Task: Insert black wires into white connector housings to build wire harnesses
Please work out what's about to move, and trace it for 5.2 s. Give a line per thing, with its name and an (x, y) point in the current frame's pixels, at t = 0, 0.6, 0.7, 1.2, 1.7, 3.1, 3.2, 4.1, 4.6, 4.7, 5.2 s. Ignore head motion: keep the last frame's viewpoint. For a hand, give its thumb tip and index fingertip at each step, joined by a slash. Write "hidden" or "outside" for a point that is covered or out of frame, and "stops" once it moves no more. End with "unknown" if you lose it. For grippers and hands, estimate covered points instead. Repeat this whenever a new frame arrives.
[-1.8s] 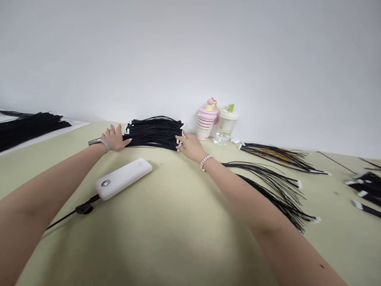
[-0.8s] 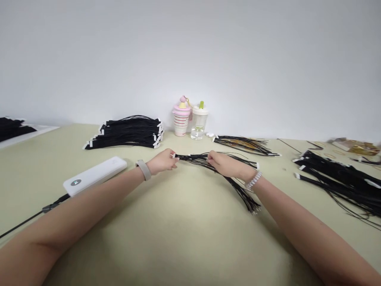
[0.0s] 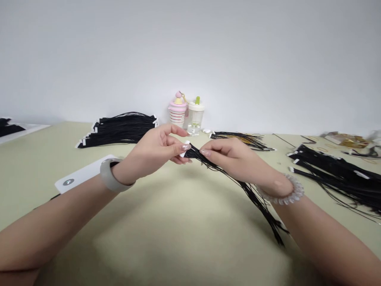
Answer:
black wire harness with white connectors: (238, 181) (244, 198) (244, 198) (244, 200) (245, 207) (209, 142) (203, 135) (190, 148) (212, 139) (212, 139) (218, 129)
left hand: (193, 146)/(189, 139) (196, 151)/(196, 154) (196, 152)/(196, 155) (196, 151)/(196, 157) (195, 152)/(197, 158) (177, 130)/(173, 135) (166, 119)/(164, 125) (161, 131)/(164, 127) (180, 164)/(178, 158) (182, 165)/(177, 163) (185, 148)/(180, 153)
right hand: (205, 152)/(204, 164) (206, 159)/(200, 166) (206, 159)/(203, 169) (207, 160)/(207, 173) (208, 162)/(213, 171) (236, 144)/(238, 150) (243, 138)/(244, 143) unknown

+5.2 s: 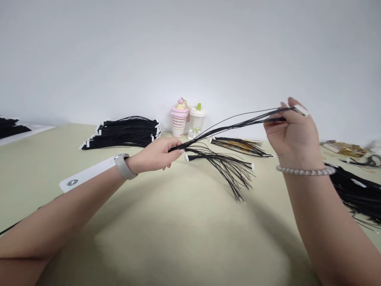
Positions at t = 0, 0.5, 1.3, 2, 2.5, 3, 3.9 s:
black wire harness with white connectors: (217, 135) (211, 139) (206, 148) (180, 182) (200, 185) (200, 172) (214, 193)
left hand: (186, 152)/(181, 157) (178, 151)/(175, 156) (179, 164)/(173, 165) (193, 148)/(195, 150) (188, 159)/(181, 172) unknown
right hand: (275, 117)/(291, 101) (263, 120)/(261, 110) (242, 125)/(243, 114) (210, 148)/(214, 141) (232, 134)/(221, 126) (249, 124)/(235, 105) (270, 149)/(247, 143)

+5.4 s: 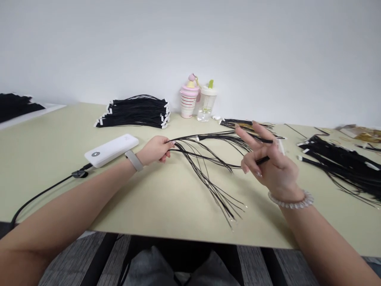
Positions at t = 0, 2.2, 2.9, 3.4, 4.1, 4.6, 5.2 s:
black wire harness with white connectors: (205, 163) (260, 171) (227, 203) (226, 203) (222, 194) (226, 194) (222, 204)
left hand: (175, 144)/(170, 151) (216, 151)/(215, 146) (199, 159)/(193, 175) (201, 162)/(195, 177) (191, 155)/(193, 170) (190, 155)/(193, 172) (195, 161)/(195, 178)
right hand: (269, 145)/(255, 126) (355, 68)/(333, 66) (202, 167)/(212, 179) (212, 172)/(209, 174) (225, 194)/(251, 198) (213, 193)/(216, 197) (210, 188)/(220, 201)

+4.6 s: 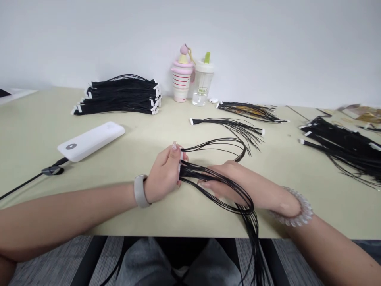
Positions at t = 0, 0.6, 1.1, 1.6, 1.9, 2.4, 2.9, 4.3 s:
black wire harness with white connectors: (223, 187) (219, 199) (219, 202) (216, 192) (216, 193) (218, 194) (219, 196) (219, 192)
left hand: (181, 144)/(186, 163) (187, 150)/(187, 169) (188, 149)/(188, 168) (185, 145)/(186, 163) (185, 145)/(187, 163) (186, 144)/(187, 164) (188, 146)/(187, 165) (189, 146)/(191, 161)
right hand: (209, 186)/(212, 190) (205, 181)/(216, 195) (200, 184)/(209, 191) (267, 118)/(262, 113) (240, 132)/(242, 113) (210, 159)/(208, 164) (210, 162)/(206, 162) (213, 170)/(225, 159)

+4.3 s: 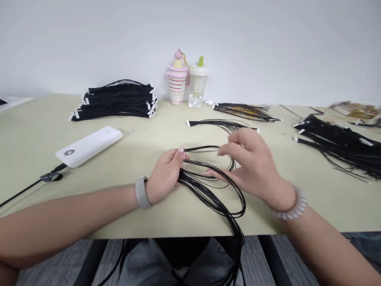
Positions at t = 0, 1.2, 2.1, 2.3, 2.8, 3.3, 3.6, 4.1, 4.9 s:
black wire harness with white connectors: (215, 191) (218, 195) (213, 198) (213, 200) (215, 201) (217, 201) (218, 205) (218, 193) (218, 197)
left hand: (185, 148)/(188, 162) (188, 150)/(189, 165) (185, 156)/(187, 170) (186, 156)/(187, 170) (188, 156)/(189, 171) (192, 158)/(188, 174) (194, 162)/(186, 177) (188, 151)/(186, 168) (186, 152)/(185, 169)
right hand: (209, 170)/(220, 159) (215, 172)/(218, 180) (203, 162)/(205, 169) (202, 163)/(205, 170) (201, 165)/(202, 153) (201, 164)/(207, 158) (199, 166)/(204, 162) (221, 182)/(247, 183) (206, 186)/(213, 187)

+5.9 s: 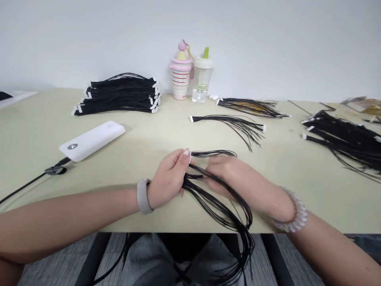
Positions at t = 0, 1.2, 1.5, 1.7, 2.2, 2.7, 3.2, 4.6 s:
black wire harness with white connectors: (223, 200) (220, 196) (220, 196) (223, 199) (222, 193) (224, 197) (223, 198) (220, 195)
right hand: (207, 177)/(212, 185) (212, 162)/(214, 170) (212, 161)/(211, 164) (209, 163)/(208, 165) (213, 170)/(234, 167) (201, 180)/(208, 190) (200, 181)/(207, 187) (211, 156)/(211, 163)

